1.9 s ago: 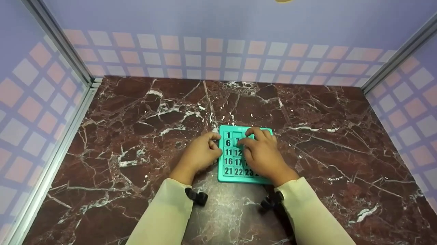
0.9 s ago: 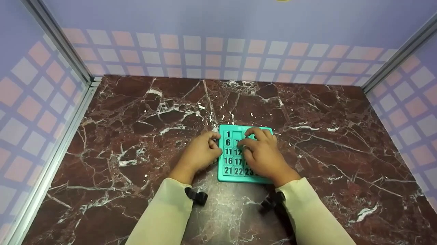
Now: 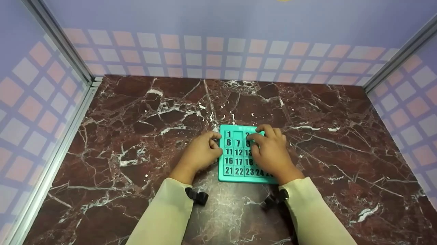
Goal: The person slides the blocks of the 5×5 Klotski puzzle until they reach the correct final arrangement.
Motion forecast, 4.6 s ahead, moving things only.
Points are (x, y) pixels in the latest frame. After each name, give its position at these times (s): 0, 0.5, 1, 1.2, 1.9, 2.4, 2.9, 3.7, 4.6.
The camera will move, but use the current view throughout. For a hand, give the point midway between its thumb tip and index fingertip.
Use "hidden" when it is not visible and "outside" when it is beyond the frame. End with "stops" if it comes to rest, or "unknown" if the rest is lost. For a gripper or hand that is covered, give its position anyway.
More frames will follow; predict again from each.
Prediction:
teal number 2 tile: (247, 135) (243, 135) (238, 135) stops
teal number 3 tile: hidden (257, 135) (257, 135) (257, 135) (257, 136) (257, 136) (251, 136) (247, 136) (247, 136)
right hand: (249, 138) (244, 139) (240, 139) (239, 139) (250, 137) (257, 136) (252, 137) (248, 138) (260, 135)

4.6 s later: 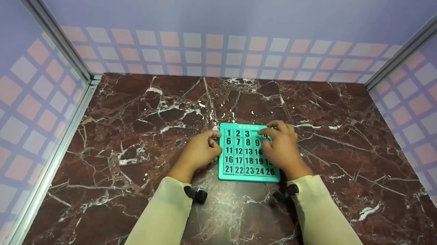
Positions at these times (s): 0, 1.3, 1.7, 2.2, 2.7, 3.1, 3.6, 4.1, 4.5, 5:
right hand: (260, 133) (260, 134) (257, 135) (261, 135) (267, 140) (268, 139) (267, 136) (267, 135) (266, 138) (268, 145)

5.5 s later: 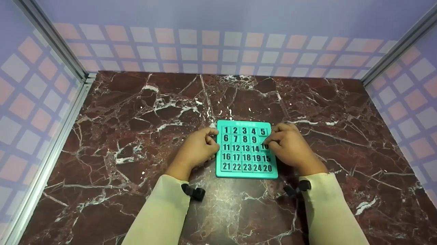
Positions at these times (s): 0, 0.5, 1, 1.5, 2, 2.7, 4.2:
teal number 15 tile: (267, 159) (267, 159) (267, 159) (267, 159) (267, 159) (265, 152) (265, 149)
right hand: (265, 140) (264, 136) (264, 135) (266, 139) (269, 151) (268, 146) (271, 161)

